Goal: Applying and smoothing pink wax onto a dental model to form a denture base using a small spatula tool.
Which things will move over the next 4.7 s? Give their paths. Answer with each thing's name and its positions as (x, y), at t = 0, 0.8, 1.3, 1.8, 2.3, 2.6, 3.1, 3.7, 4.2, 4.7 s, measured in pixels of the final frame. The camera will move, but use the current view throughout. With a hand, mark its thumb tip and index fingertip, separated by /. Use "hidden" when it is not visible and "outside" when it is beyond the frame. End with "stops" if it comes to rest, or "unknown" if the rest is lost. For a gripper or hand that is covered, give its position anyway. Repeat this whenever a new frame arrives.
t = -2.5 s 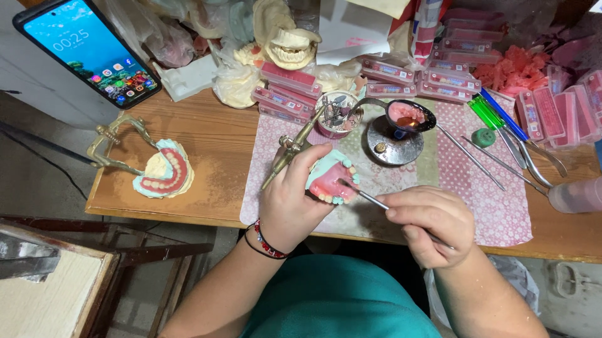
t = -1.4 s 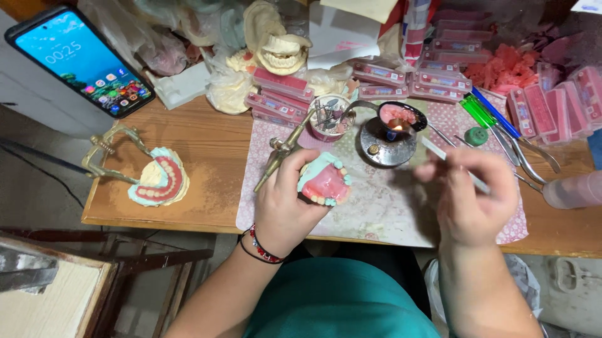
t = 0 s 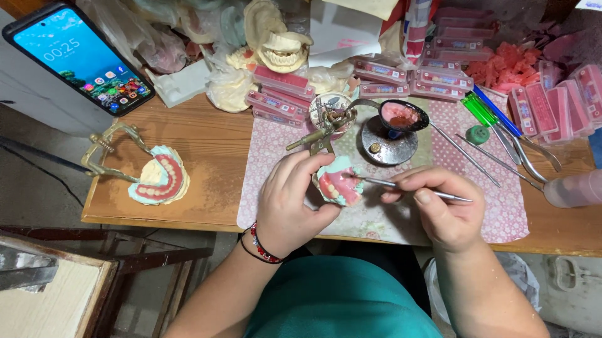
small metal wax spatula: (409, 187) (413, 197) (462, 149) (429, 183) (384, 203) (395, 197) (390, 206) (460, 150) (457, 163) (386, 211)
left hand: (328, 195)/(328, 158) (328, 195)/(328, 158) (339, 195)/(325, 160) (344, 197)/(318, 161) (342, 186)/(318, 161) (338, 191)/(317, 163) (340, 190)/(317, 163) (329, 193)/(319, 145) (337, 193)/(321, 151) (338, 188)/(324, 157)
right hand: (419, 197)/(405, 188) (421, 205)/(408, 197) (472, 144)/(458, 141) (436, 191)/(426, 180) (388, 215)/(380, 203) (399, 208)/(389, 196) (396, 219)/(383, 208) (472, 149)/(461, 145) (468, 162)/(454, 159) (390, 223)/(377, 213)

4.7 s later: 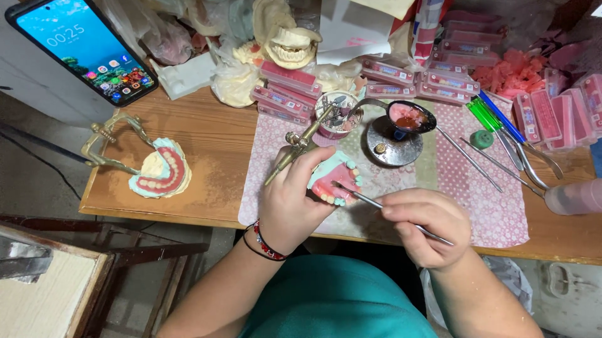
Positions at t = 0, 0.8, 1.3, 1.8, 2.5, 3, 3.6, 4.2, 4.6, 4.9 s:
small metal wax spatula: (392, 212) (396, 224) (404, 222) (468, 150) (425, 205) (421, 205) (414, 205) (412, 205) (409, 202) (399, 210)
left hand: (343, 187)/(331, 156) (341, 186)/(332, 152) (339, 186)/(331, 152) (330, 193)/(329, 148) (347, 189)/(326, 154) (334, 190)/(324, 154) (334, 190)/(327, 154) (334, 188)/(327, 154) (333, 192)/(328, 155) (339, 186)/(325, 156)
right hand: (396, 225)/(383, 214) (401, 241)/(385, 225) (411, 236)/(392, 223) (490, 145)/(469, 144) (448, 213)/(426, 205) (439, 212)/(417, 207) (431, 213)/(410, 206) (429, 214)/(411, 206) (425, 213)/(408, 203) (414, 231)/(389, 210)

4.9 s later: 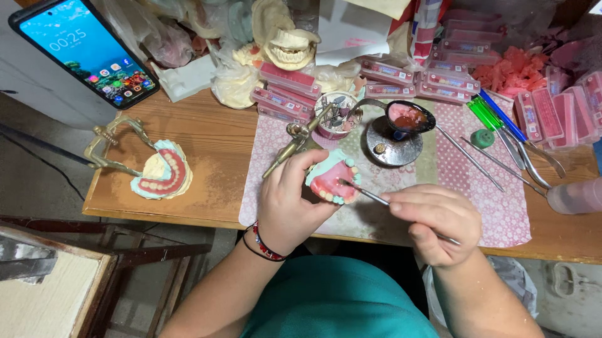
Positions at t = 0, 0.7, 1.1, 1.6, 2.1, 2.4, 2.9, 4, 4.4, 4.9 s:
small metal wax spatula: (398, 210) (394, 223) (471, 154) (468, 165) (397, 214) (391, 217) (386, 216) (459, 153) (441, 188) (396, 211)
left hand: (338, 187)/(324, 156) (338, 187)/(320, 159) (338, 191)/(323, 147) (325, 197)/(328, 147) (321, 195)/(321, 139) (324, 184)/(321, 137) (328, 180)/(320, 138) (338, 179)/(326, 144) (338, 183)/(326, 144) (335, 186)/(325, 145)
right hand: (412, 231)/(388, 211) (408, 251)/(383, 225) (491, 152)/(475, 150) (486, 168)/(469, 164) (414, 235)/(393, 215) (402, 235)/(382, 219) (394, 234)/(376, 216) (473, 149)/(458, 147) (458, 193)/(437, 186) (411, 223)/(393, 214)

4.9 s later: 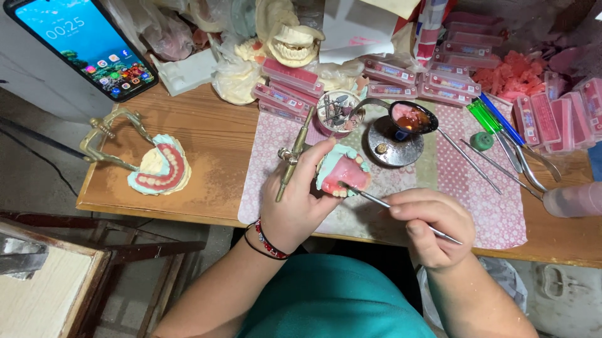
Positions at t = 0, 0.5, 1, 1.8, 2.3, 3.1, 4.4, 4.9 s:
small metal wax spatula: (399, 211) (404, 219) (389, 221) (398, 210) (466, 153) (394, 201) (409, 199) (404, 207)
right hand: (414, 224)/(395, 213) (416, 232)/(397, 219) (395, 235)/(378, 220) (410, 223)/(392, 211) (484, 148)/(464, 146) (405, 213)/(389, 201) (423, 207)/(405, 199) (417, 221)/(399, 208)

